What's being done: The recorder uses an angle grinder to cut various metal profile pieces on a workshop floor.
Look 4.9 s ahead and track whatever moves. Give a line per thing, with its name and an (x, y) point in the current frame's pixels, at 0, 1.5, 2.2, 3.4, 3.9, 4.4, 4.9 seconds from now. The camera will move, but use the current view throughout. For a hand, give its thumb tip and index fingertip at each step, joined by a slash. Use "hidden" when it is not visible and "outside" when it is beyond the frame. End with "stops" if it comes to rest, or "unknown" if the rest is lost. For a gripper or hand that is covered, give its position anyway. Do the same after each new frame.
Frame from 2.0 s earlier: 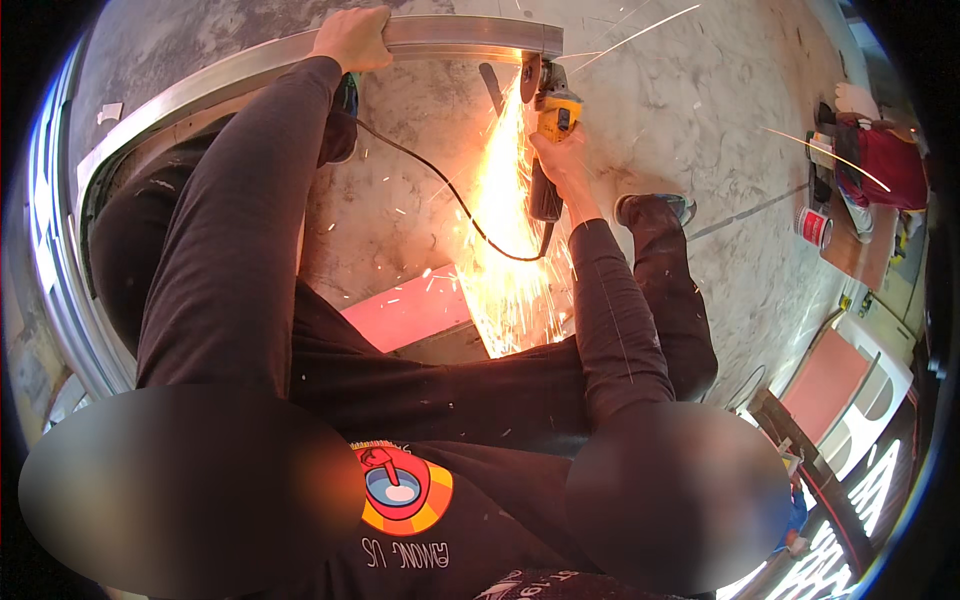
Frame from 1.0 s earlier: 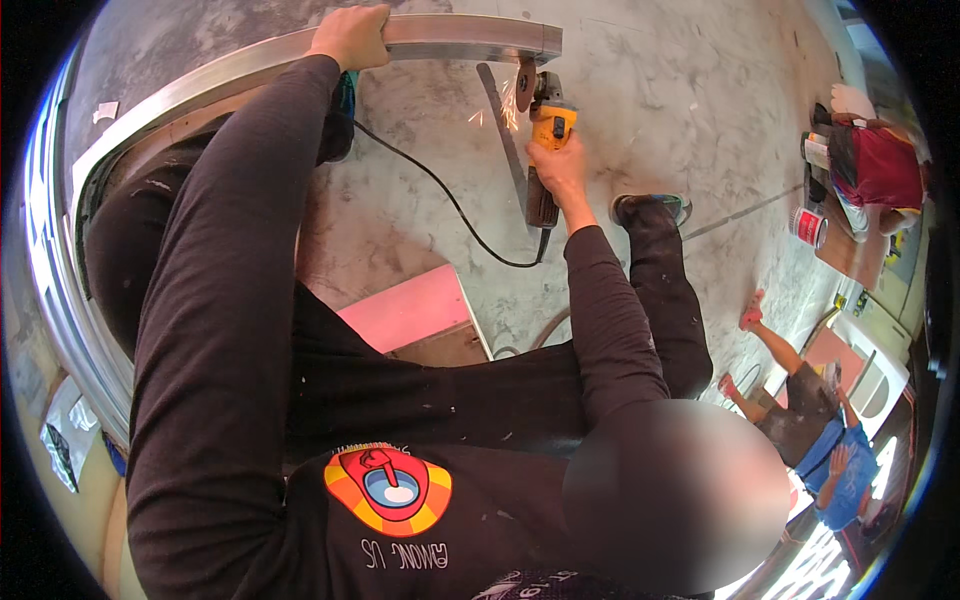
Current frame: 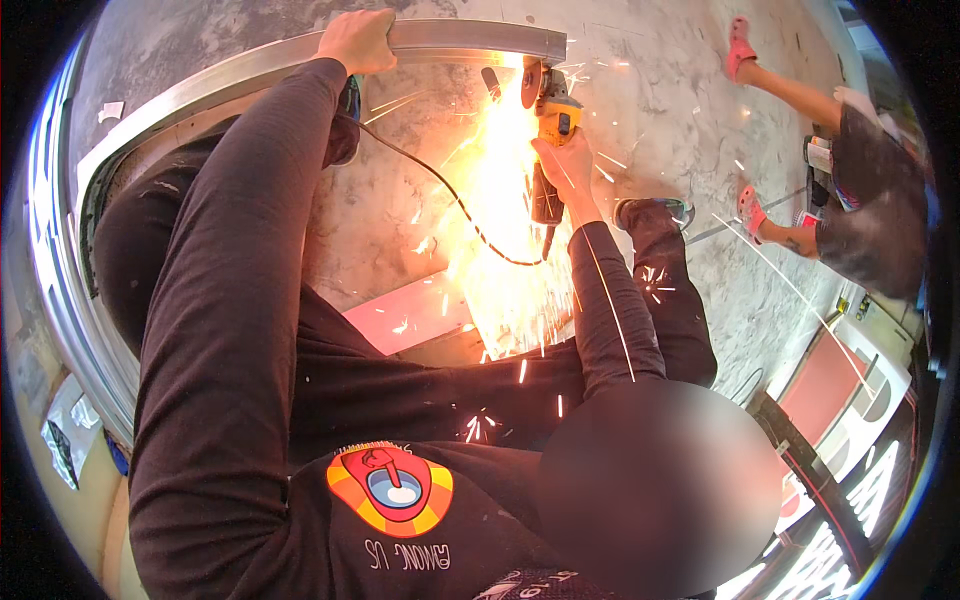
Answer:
yellow corded angle grinder: (557, 129) (562, 128) (551, 132) (545, 123) (546, 121) (541, 117) (552, 158)
right hand: (538, 141)/(561, 134) (537, 138)/(554, 132) (533, 139)/(556, 135) (524, 133)/(547, 128) (527, 130)/(548, 125) (526, 128)/(544, 123) (533, 167)/(554, 159)

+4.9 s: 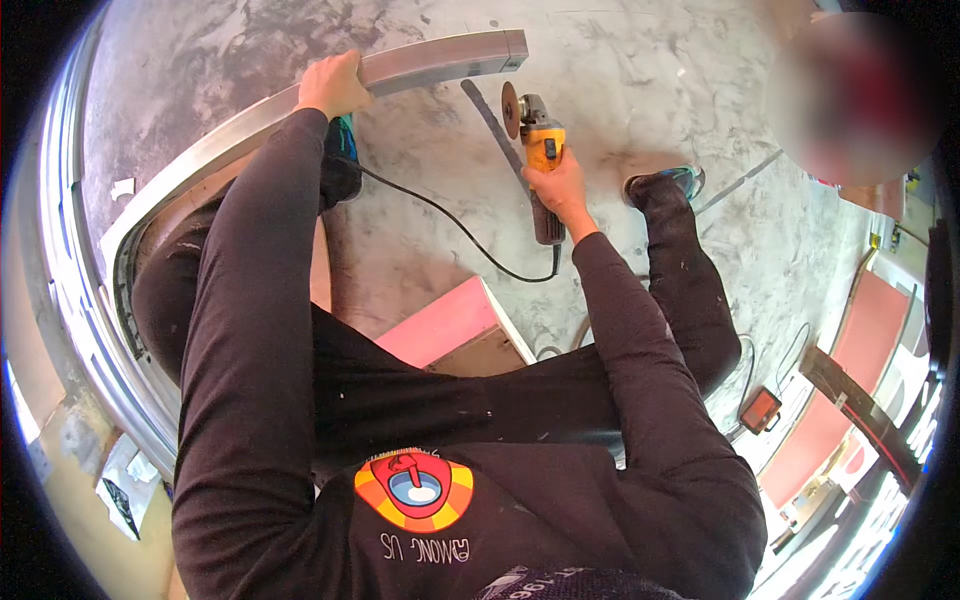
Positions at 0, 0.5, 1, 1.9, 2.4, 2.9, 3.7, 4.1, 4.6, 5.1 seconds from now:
yellow corded angle grinder: (543, 153) (553, 139) (553, 129) (556, 152) (664, 127) (770, 132) (670, 63) hidden hidden hidden
curved silver metal profile: (261, 115) (260, 114) (263, 117) (264, 113) (247, 134) stops
left hand: (364, 92)/(352, 71) (363, 88)/(351, 66) (362, 89)/(352, 68) (363, 81)/(353, 46) (543, 231)/(500, 233) (368, 65)/(328, 61) (222, 117)/(211, 151) (184, 307)/(213, 317) unknown
right hand: (526, 166)/(546, 154) (534, 149)/(560, 130) (530, 136)/(557, 120) (531, 162)/(550, 148) (660, 118)/(659, 114) (784, 106)/(767, 104) (661, 45)/(652, 57) unknown

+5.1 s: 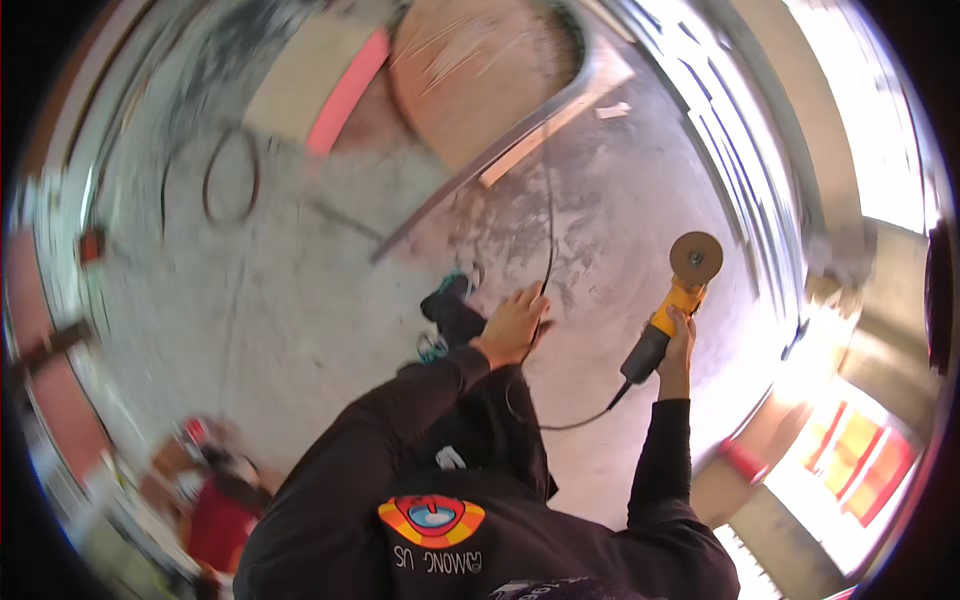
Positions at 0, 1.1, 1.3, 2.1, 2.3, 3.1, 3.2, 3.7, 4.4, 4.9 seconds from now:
yellow corded angle grinder: (672, 312) (429, 323) (423, 323) (411, 303) (410, 302) (405, 295) (406, 299) (405, 319) (405, 297) (405, 296)
curved silver metal profile: (507, 142) (507, 142) (507, 142) (423, 152) (424, 151) (421, 168) (419, 174) (423, 163) (453, 137) (455, 136)
left hand: (545, 323)/(540, 306) (467, 327)/(450, 340) (445, 323)/(440, 333) (433, 300)/(421, 309) (431, 300)/(419, 310) (425, 295)/(414, 306) (425, 301)/(414, 310) (429, 321)/(413, 332) (425, 301)/(413, 309) (423, 295)/(411, 308)
right hand: (667, 307)/(668, 304) (441, 345)/(437, 321) (432, 341)/(428, 316) (402, 224)/(387, 214) (403, 226)/(388, 216) (404, 227)/(389, 220) (405, 229)/(389, 222) (402, 228)/(387, 222) (407, 227)/(397, 219) unknown

